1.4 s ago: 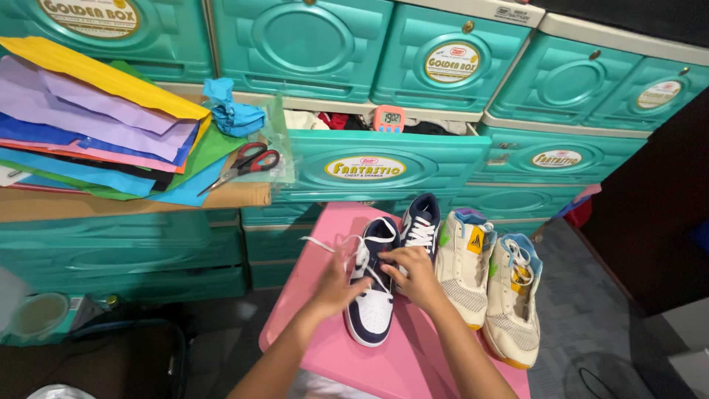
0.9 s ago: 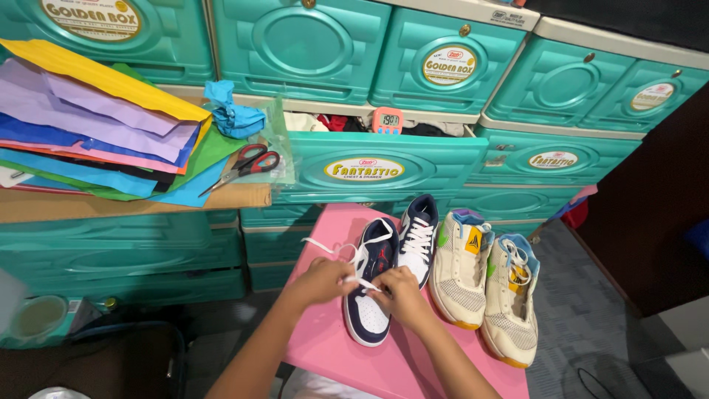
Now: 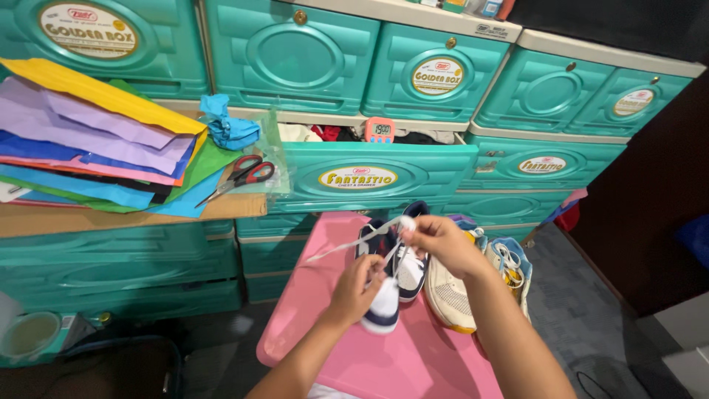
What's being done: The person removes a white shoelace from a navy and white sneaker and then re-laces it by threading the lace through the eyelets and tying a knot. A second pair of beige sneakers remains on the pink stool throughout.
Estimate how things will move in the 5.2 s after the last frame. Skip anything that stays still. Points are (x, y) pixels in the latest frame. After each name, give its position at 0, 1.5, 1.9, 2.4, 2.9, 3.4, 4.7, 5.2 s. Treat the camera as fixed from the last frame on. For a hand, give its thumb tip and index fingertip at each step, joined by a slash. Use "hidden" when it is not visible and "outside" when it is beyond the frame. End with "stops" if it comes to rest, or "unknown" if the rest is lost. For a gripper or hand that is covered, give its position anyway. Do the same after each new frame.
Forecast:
navy and white sneaker: (378, 282) (369, 290) (369, 290) (369, 290) (369, 290) (369, 290) (369, 290) (364, 292)
white shoelace: (388, 235) (397, 261) (402, 263) (412, 274) (425, 262) (435, 255) (367, 277) (364, 275)
left hand: (384, 274)/(381, 265) (395, 248)/(399, 264) (406, 265)/(409, 280) (400, 291)/(403, 309) (396, 314)/(394, 331) (399, 320)/(396, 336) (349, 222)/(359, 222) (354, 242)/(366, 242)
right hand: (405, 235)/(403, 238) (409, 257)/(393, 270) (409, 252)/(395, 257) (430, 229)/(420, 232) (455, 195)/(447, 200) (474, 180)/(464, 186) (387, 287)/(391, 270) (368, 301)/(370, 297)

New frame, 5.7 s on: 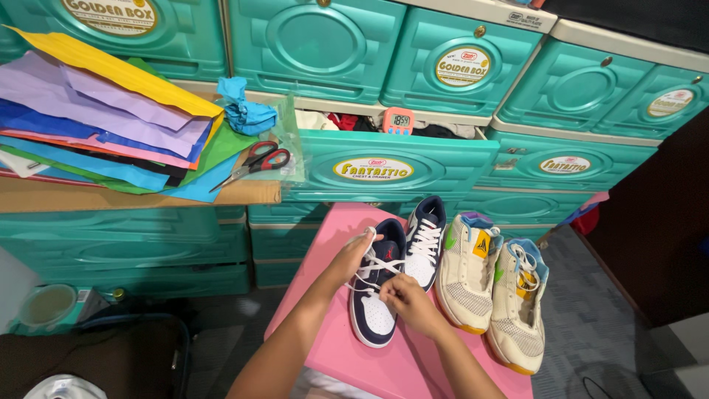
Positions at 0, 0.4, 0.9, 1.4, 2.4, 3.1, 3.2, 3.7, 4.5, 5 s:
white shoelace: (374, 268) (377, 271) (393, 264) (394, 258) (410, 260) (413, 230) (415, 235) (421, 244) (453, 228) (458, 227)
left hand: (367, 232)/(380, 238) (382, 237)/(392, 240) (396, 233)/(403, 239) (387, 242)/(401, 250) (427, 210)/(441, 240) (412, 243)/(413, 258) (411, 242)/(412, 258) (422, 255)/(423, 265) (407, 291)/(407, 294) (403, 313)/(398, 314)
right hand: (384, 298)/(384, 297) (388, 291)/(390, 282) (398, 289)/(396, 287) (392, 265)/(388, 270) (410, 258)/(407, 261) (427, 230)/(418, 231) (424, 239)/(417, 244) (432, 227)/(422, 234) (489, 173)/(479, 182) (506, 155)/(494, 163)

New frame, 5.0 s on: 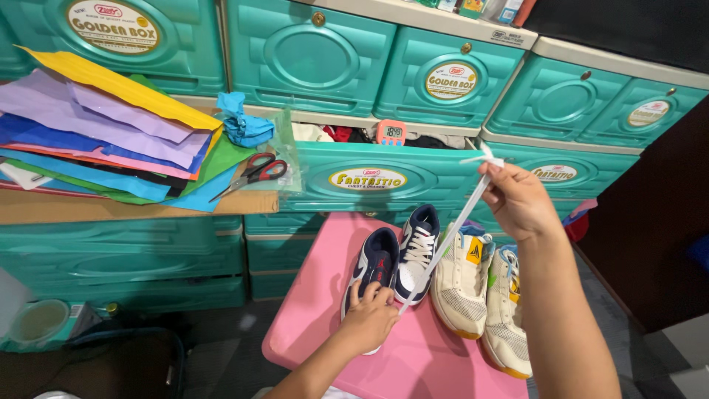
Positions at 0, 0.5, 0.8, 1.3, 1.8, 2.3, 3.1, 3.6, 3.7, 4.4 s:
navy and white sneaker: (370, 290) (369, 292) (369, 292) (369, 292) (369, 292) (369, 292) (364, 292) (373, 305) stops
white shoelace: (450, 235) (456, 227) (438, 228) (429, 250) (380, 309) (389, 299) (433, 305) (442, 311) (442, 314) (447, 315)
left hand: (397, 320)/(392, 322) (414, 294)/(408, 267) (445, 242)/(437, 235) (429, 258)/(426, 257) (314, 176)/(331, 171) (395, 163)/(415, 154) (383, 263)/(388, 244) (379, 280)/(378, 271) (379, 281)/(378, 273) (383, 293)/(386, 271)
right hand: (493, 166)/(482, 173) (484, 182)/(474, 187) (445, 213)/(435, 216) (447, 216)/(438, 220) (578, 210)/(558, 203) (579, 233)/(567, 243) (542, 291)/(532, 307) (524, 303)/(519, 300) (526, 305)/(521, 302) (500, 318)/(501, 299)

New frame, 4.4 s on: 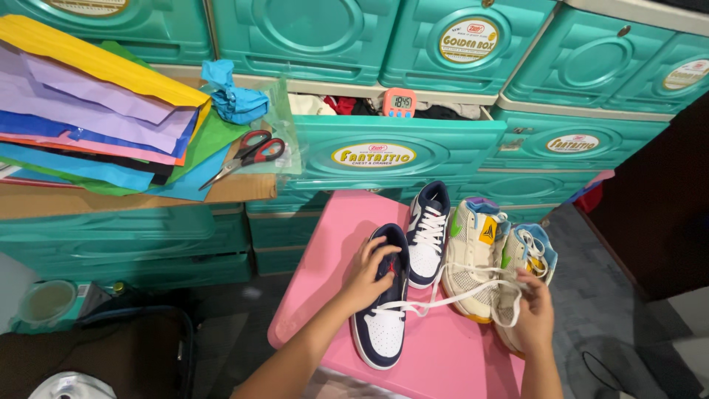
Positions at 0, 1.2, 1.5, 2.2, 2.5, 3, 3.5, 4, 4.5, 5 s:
white shoelace: (460, 296) (424, 295) (421, 296) (423, 294) (417, 300) (404, 306) (398, 296) (393, 297) (373, 300) (383, 305)
left hand: (393, 278)/(396, 255) (396, 312)/(389, 304) (390, 309)/(384, 303) (390, 304)/(385, 300) (390, 296)/(390, 292) (380, 289)/(382, 289) (357, 271)/(360, 279) (343, 268)/(348, 272) (323, 270)/(317, 265) (365, 303)/(364, 294)
right hand: (516, 299)/(517, 279) (399, 337)/(406, 325) (395, 335)/(403, 328) (407, 323)/(406, 324) (412, 313)/(411, 314) (411, 309)/(410, 309) (410, 313)/(408, 315) (402, 313)/(400, 314) (409, 309)/(407, 310) (411, 308)/(409, 313)

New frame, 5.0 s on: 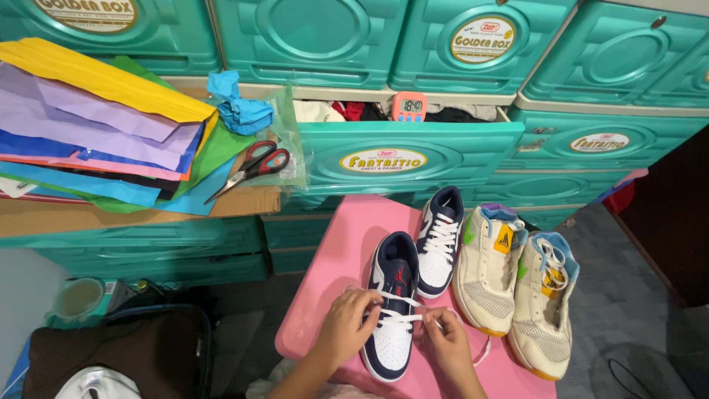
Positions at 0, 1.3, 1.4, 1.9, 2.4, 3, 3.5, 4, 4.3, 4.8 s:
white shoelace: (397, 314) (402, 313) (401, 313) (401, 316) (401, 316) (401, 316) (401, 317) (399, 314) (401, 317) (410, 307)
left hand: (377, 312)/(376, 302) (393, 305)/(385, 315) (391, 305)/(386, 315) (393, 314)/(382, 322) (389, 313)/(381, 318) (386, 317)/(385, 312) (386, 317)/(380, 321) (379, 317)/(376, 319) (382, 317)/(379, 320) (419, 308)/(418, 309)

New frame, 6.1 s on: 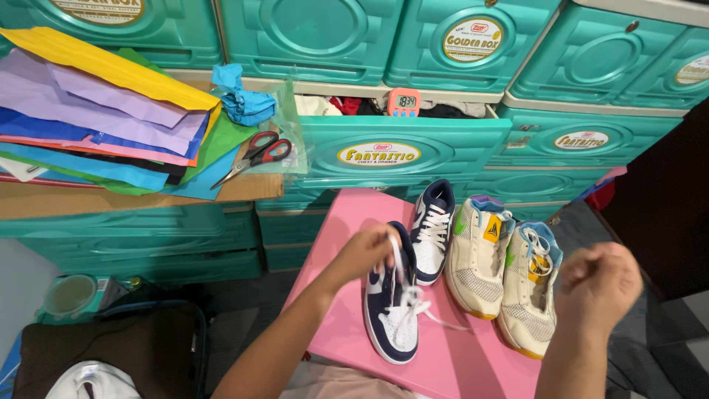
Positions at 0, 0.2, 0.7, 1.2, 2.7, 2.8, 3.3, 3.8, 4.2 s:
white shoelace: (407, 297) (400, 302) (418, 308) (417, 303) (402, 303) (404, 303) (400, 304) (393, 300) (387, 297)
left hand: (395, 239)/(399, 239) (378, 182)/(386, 186) (421, 238)/(430, 220) (391, 301)/(379, 295) (396, 298)/(374, 294) (397, 304)/(380, 305) (382, 305)/(382, 307) (386, 302)/(383, 301) (369, 292)/(366, 294)
right hand: (610, 250)/(589, 263) (469, 273)/(461, 260) (424, 316)/(431, 317) (477, 297)/(481, 315) (416, 298)/(421, 299) (414, 298)/(420, 302) (417, 299)/(421, 307) (401, 300)/(405, 304) (404, 300)/(406, 307)

